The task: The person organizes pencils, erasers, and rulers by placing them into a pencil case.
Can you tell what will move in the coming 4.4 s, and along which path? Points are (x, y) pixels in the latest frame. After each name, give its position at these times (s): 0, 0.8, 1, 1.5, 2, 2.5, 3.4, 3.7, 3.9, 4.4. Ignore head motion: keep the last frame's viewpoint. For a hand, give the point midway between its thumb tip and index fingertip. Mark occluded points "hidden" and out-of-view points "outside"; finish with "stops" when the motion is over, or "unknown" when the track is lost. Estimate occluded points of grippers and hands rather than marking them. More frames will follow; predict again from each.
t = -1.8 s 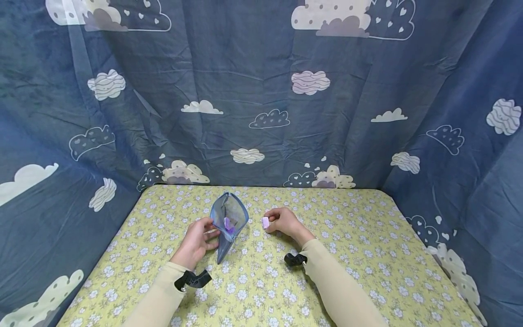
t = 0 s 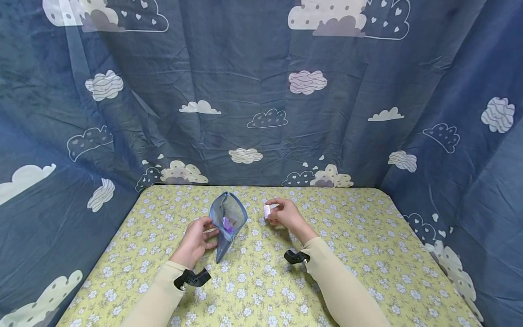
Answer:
small pale purple eraser: (267, 211) (262, 205) (258, 204) (249, 204) (243, 204) (240, 204) (235, 203) (232, 205) stops
right hand: (274, 210) (270, 203) (266, 202) (257, 202) (252, 201) (248, 201) (243, 201) stops

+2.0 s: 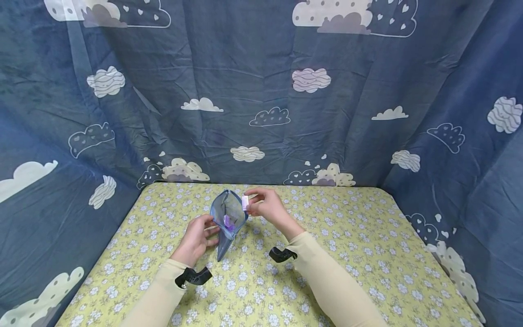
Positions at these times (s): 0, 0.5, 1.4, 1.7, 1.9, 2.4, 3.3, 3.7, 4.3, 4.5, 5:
blue mesh pencil case: (227, 222) (228, 222) (228, 223) (227, 223) (228, 223) (228, 223) (229, 225) (232, 224) (237, 226) (238, 226) (241, 227)
small pale purple eraser: (245, 203) (242, 203) (236, 202) (234, 203) (234, 204) (233, 205) (231, 216) (231, 215) (234, 216) stops
left hand: (222, 216) (223, 216) (224, 217) (224, 217) (224, 216) (225, 216) (225, 216) (230, 215) (235, 215) (238, 216) (248, 221)
right hand: (253, 200) (250, 200) (245, 199) (242, 201) (242, 202) (242, 202) (243, 198) (251, 196) (266, 197) (269, 197) (276, 201)

